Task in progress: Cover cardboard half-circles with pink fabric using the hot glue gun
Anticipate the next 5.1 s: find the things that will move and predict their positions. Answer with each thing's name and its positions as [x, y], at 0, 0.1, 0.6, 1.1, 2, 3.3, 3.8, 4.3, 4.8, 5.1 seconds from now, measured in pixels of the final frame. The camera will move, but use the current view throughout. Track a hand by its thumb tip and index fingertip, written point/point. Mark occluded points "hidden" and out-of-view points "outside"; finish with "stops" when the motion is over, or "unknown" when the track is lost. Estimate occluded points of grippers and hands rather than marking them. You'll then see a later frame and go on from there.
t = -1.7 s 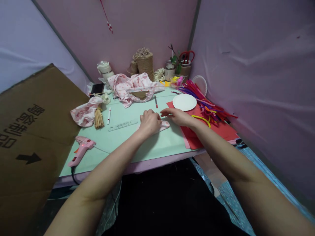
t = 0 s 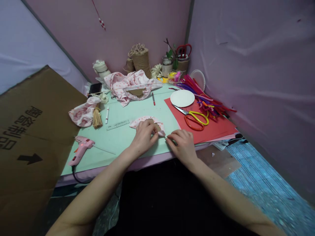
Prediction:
pink fabric-covered cardboard half-circle: [149, 125] [149, 124] [146, 124] [144, 124] [144, 127] [146, 129] [140, 131] [139, 131] [137, 132] [139, 129]
left hand: [156, 133]/[158, 133] [156, 133]/[157, 133] [158, 129]/[160, 130] [162, 126]/[162, 128] [161, 124]/[161, 124] [129, 128]/[137, 120] [132, 134]/[137, 126] [129, 145]/[131, 145] [133, 144]/[135, 145] [132, 144]/[135, 144]
right hand: [168, 137]/[168, 137] [165, 138]/[165, 137] [162, 134]/[163, 136] [166, 131]/[165, 129] [166, 136]/[161, 130] [132, 133]/[130, 135] [132, 144]/[132, 143] [134, 146]/[133, 144] [135, 148]/[128, 143] [135, 142]/[129, 141]

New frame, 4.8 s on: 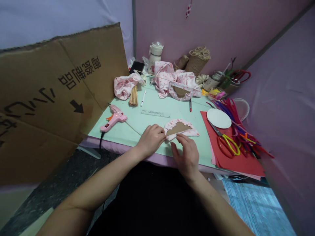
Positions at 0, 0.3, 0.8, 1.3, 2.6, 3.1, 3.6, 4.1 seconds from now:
left hand: [167, 137]/[165, 139] [166, 136]/[166, 138] [159, 131]/[166, 126] [163, 132]/[167, 132] [170, 139]/[172, 133] [170, 140]/[171, 133] [170, 140]/[171, 132] [174, 139]/[173, 128]
right hand: [174, 143]/[174, 136] [172, 137]/[166, 133] [168, 132]/[167, 132] [169, 127]/[169, 131] [174, 124]/[169, 122] [169, 124]/[170, 126] [169, 122]/[170, 120] [187, 136]/[184, 133]

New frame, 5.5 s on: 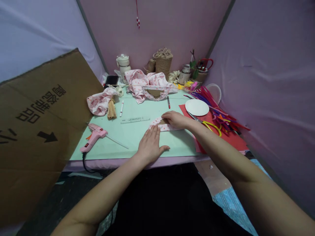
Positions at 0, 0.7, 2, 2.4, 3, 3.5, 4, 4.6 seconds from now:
left hand: [169, 145]/[160, 127] [170, 147]/[164, 130] [160, 119]/[166, 111] [164, 117]/[166, 112] [169, 126]/[168, 113] stops
right hand: [167, 120]/[161, 120] [171, 138]/[164, 129] [158, 143]/[157, 127] [157, 143]/[156, 127] [170, 139]/[170, 125] [185, 124]/[186, 125] [181, 122]/[182, 124] [185, 115]/[184, 121]

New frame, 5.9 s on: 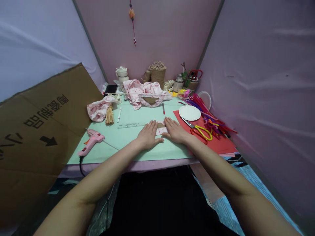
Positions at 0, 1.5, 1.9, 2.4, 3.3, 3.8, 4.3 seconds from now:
pink fabric-covered cardboard half-circle: [160, 130] [160, 130] [161, 127] [160, 127] [159, 135] [160, 144] [158, 120]
left hand: [163, 138]/[158, 123] [152, 136]/[147, 122] [150, 132]/[148, 130] [144, 130]/[146, 133] [145, 134]/[147, 136] [155, 136]/[154, 141] [155, 125]/[156, 125]
right hand: [161, 133]/[163, 120] [168, 129]/[171, 126] [173, 126]/[174, 121] [174, 133]/[175, 134] [174, 129]/[171, 134] [168, 136]/[168, 139] [171, 119]/[170, 121]

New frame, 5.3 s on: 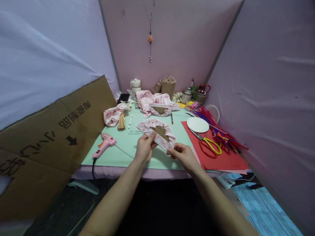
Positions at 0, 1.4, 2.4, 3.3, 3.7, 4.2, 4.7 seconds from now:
pink fabric-covered cardboard half-circle: [158, 134] [152, 133] [161, 142] [159, 141] [158, 137] [144, 137] [139, 142]
small pink fabric scrap: hidden hidden [171, 146] [169, 143] [178, 139] hidden hidden
left hand: [158, 132]/[156, 134] [151, 135]/[151, 134] [139, 130]/[142, 129] [145, 137]/[147, 137] [147, 134]/[147, 134] [130, 136]/[131, 135] [124, 141]/[125, 141]
right hand: [167, 149]/[169, 153] [162, 144]/[163, 150] [179, 135]/[181, 138] [169, 143]/[172, 137] [179, 136]/[178, 140] [184, 119]/[181, 116] [165, 108]/[165, 106]

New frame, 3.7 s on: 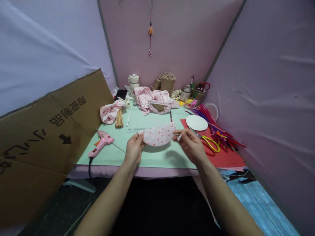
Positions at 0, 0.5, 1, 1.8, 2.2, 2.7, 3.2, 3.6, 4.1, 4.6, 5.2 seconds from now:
pink fabric-covered cardboard half-circle: [158, 135] [144, 136] [138, 140] [168, 165] [167, 164] [167, 156] [167, 139] [172, 145] stops
pink fabric-covered half-circle with thin stick: [159, 108] [159, 108] [158, 107] [166, 143] [170, 142] [168, 136] [168, 136] [168, 136] [168, 136] hidden hidden
scissors with yellow and red handles: [204, 138] [204, 138] [204, 138] [204, 138] [204, 138] [204, 138] [204, 138] [204, 138] [205, 138] [237, 162] [228, 137]
left hand: [147, 133]/[147, 132] [130, 134]/[130, 133] [122, 140]/[124, 139] [152, 152]/[149, 153] [151, 152]/[148, 153] [152, 145]/[148, 145] [153, 133]/[154, 131] [162, 133]/[161, 131] stops
right hand: [180, 134]/[179, 139] [184, 117]/[181, 113] [165, 106]/[165, 103] [172, 138]/[171, 139] [176, 137]/[175, 138] [183, 124]/[179, 120] [213, 145]/[212, 143] [223, 144]/[223, 141] [214, 146]/[215, 145] [248, 173]/[250, 178] [229, 143]/[227, 143]

